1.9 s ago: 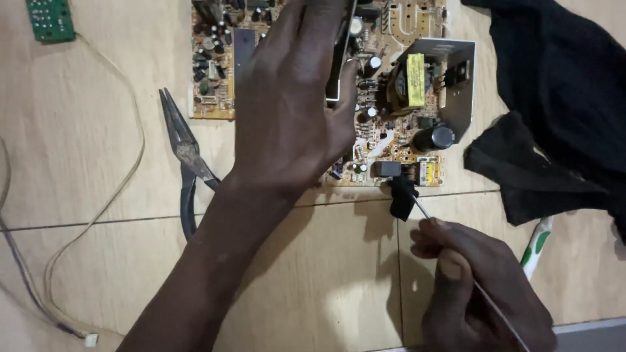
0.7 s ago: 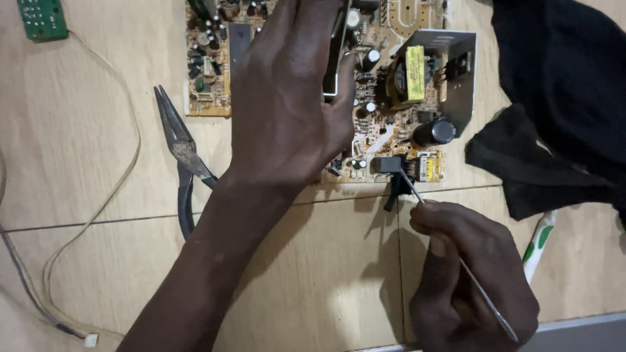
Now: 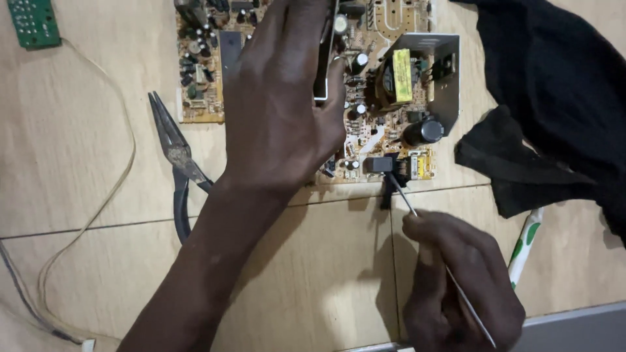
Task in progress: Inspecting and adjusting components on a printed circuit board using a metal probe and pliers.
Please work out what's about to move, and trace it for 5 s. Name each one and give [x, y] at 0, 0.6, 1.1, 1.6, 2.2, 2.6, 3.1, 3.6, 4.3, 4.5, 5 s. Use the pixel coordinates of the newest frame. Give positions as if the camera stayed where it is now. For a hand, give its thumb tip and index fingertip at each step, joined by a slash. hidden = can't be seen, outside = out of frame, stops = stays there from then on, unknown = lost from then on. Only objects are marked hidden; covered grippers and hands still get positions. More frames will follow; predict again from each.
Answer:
thin metal probe: [445, 266] [468, 265] [517, 243] [530, 216] [551, 158] [551, 144] [544, 145] [535, 211] [463, 244] [456, 247] [449, 254]
small black cloth strip: [393, 180] [400, 188] [446, 174] [450, 167] [447, 152] [430, 148] [406, 140] [402, 168] [379, 170] [370, 174] [374, 178]
left hand: [338, 63]/outside [344, 58]/outside [344, 57]/outside [349, 56]/outside [348, 51]/outside [350, 58]/outside stops
right hand: [434, 238]/[411, 224] [468, 253]/[433, 234] [507, 218]/[476, 207] [521, 195]/[483, 192] [528, 140]/[485, 157] [536, 132]/[498, 151] [525, 131]/[492, 146] [533, 201]/[495, 202] [449, 223]/[423, 208] [436, 223]/[413, 211] [442, 232]/[412, 217]

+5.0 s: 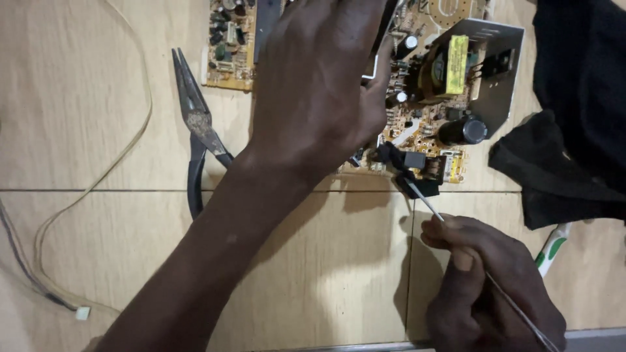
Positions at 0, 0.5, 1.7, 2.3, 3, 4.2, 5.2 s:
thin metal probe: [479, 266] [494, 264] [504, 255] [509, 251] [478, 260] [473, 260] [459, 258]
small black cloth strip: [406, 174] [406, 175] [408, 180] [406, 181] [406, 185] [416, 181] [412, 187]
left hand: [393, 42]/outside [394, 44]/outside [392, 43]/outside [385, 52]/outside [381, 53]/outside [396, 34]/outside [393, 38]/outside
right hand: [476, 241]/[441, 222] [495, 247]/[467, 228] [491, 234]/[462, 217] [508, 238]/[477, 224] [442, 219]/[490, 265] [449, 211]/[460, 261] [436, 205]/[442, 228]

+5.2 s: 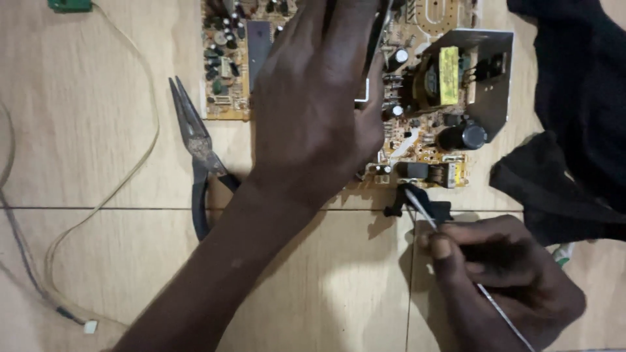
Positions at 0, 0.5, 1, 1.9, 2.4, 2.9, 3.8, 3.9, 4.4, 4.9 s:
thin metal probe: [469, 273] [463, 257] [447, 267] [398, 272] [413, 249] [405, 276] [480, 283] [479, 279] [448, 245] [431, 253]
small black cloth strip: [416, 202] [404, 194] [395, 197] [375, 194] [374, 179] [376, 188] [372, 199] [374, 200] [375, 202] [365, 214]
left hand: [381, 58]/outside [372, 86]/outside [373, 75]/outside [376, 78]/outside [371, 73]/outside [374, 79]/outside [377, 59]/outside [379, 62]/outside [425, 20]/outside unknown
right hand: [441, 220]/[450, 242] [428, 218]/[466, 271] [418, 222]/[450, 279] [382, 227]/[391, 230] [390, 192]/[406, 250] [385, 224]/[396, 277] [448, 241]/[486, 286] [441, 236]/[475, 259] [397, 218]/[393, 225] [376, 231]/[385, 249]

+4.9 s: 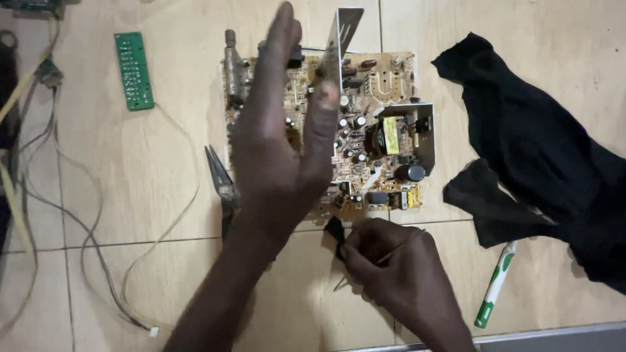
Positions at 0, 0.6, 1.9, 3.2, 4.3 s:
thin metal probe: [379, 260] [475, 189] [463, 188] [464, 169] [478, 148]
small black cloth strip: [336, 236] [369, 176] hidden hidden [402, 164]
left hand: [325, 89]/[280, 12] [380, 30]/outside [422, 119]/[404, 112] [373, 84]/[385, 119] [403, 103]/[394, 130]
right hand: [343, 248]/[349, 260] [431, 188]/[460, 183] [417, 168]/[425, 169] [417, 150]/[413, 158] [424, 148]/[428, 147]

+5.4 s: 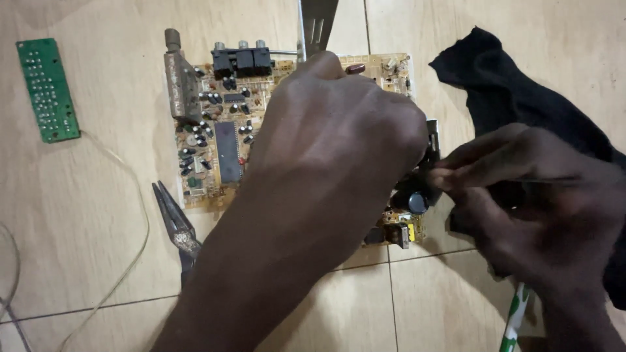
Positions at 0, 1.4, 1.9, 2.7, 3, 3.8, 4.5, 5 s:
thin metal probe: [509, 180] [512, 192] [499, 192] [499, 179] [500, 173] [506, 184] [519, 204] [571, 224]
small black cloth strip: [411, 186] [404, 189] [399, 194] hidden hidden hidden [403, 195] [409, 198]
left hand: [370, 149]/[364, 181] [364, 149]/[359, 181] [389, 147]/[371, 181] [397, 156]/[377, 185] [396, 158]/[378, 177] [370, 149]/[366, 193] [412, 170]/[384, 177] [380, 161]/[397, 184]
right hand: [432, 166]/[446, 182] [421, 176]/[432, 204] [411, 182]/[429, 197] [421, 177]/[430, 201] [427, 180]/[435, 199] [443, 190]/[456, 209] [433, 194]/[440, 214] [560, 218]/[538, 229]

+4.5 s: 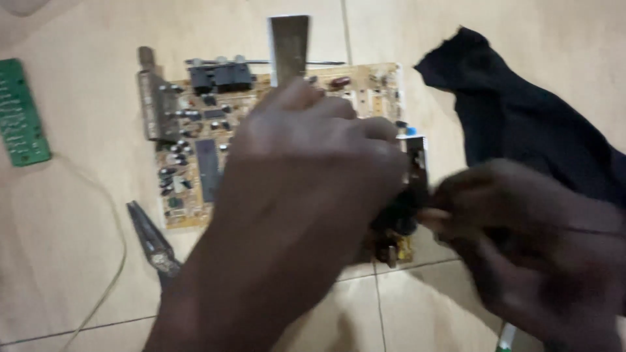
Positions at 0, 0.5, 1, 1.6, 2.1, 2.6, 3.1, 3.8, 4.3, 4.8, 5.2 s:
thin metal probe: [523, 225] [578, 241] [544, 306] [456, 331] [469, 338] outside [477, 328] [506, 334] [498, 331] [497, 330] [489, 319]
small black cloth strip: [399, 210] [406, 214] [433, 212] [407, 209] [412, 207] [417, 211] [417, 207] [418, 215] [420, 221] [419, 219] [421, 213]
left hand: [409, 185]/[379, 192] [375, 175]/[393, 199] [414, 237]/[410, 199] [415, 243]/[407, 202] [415, 249]/[403, 208] [415, 244]/[403, 201] [407, 238]/[393, 215] [389, 227]/[388, 213] [376, 220]/[385, 217] [361, 202]/[380, 220] [367, 207]/[389, 216]
right hand: [431, 211]/[439, 232] [566, 236]/[542, 244] [484, 250]/[482, 276] [434, 288]/[432, 298] [439, 298]/[433, 304] [444, 301]/[447, 313] [439, 285]/[443, 307] [465, 294]/[475, 321] [461, 268]/[449, 299] [458, 272]/[451, 303] [446, 258]/[445, 287]

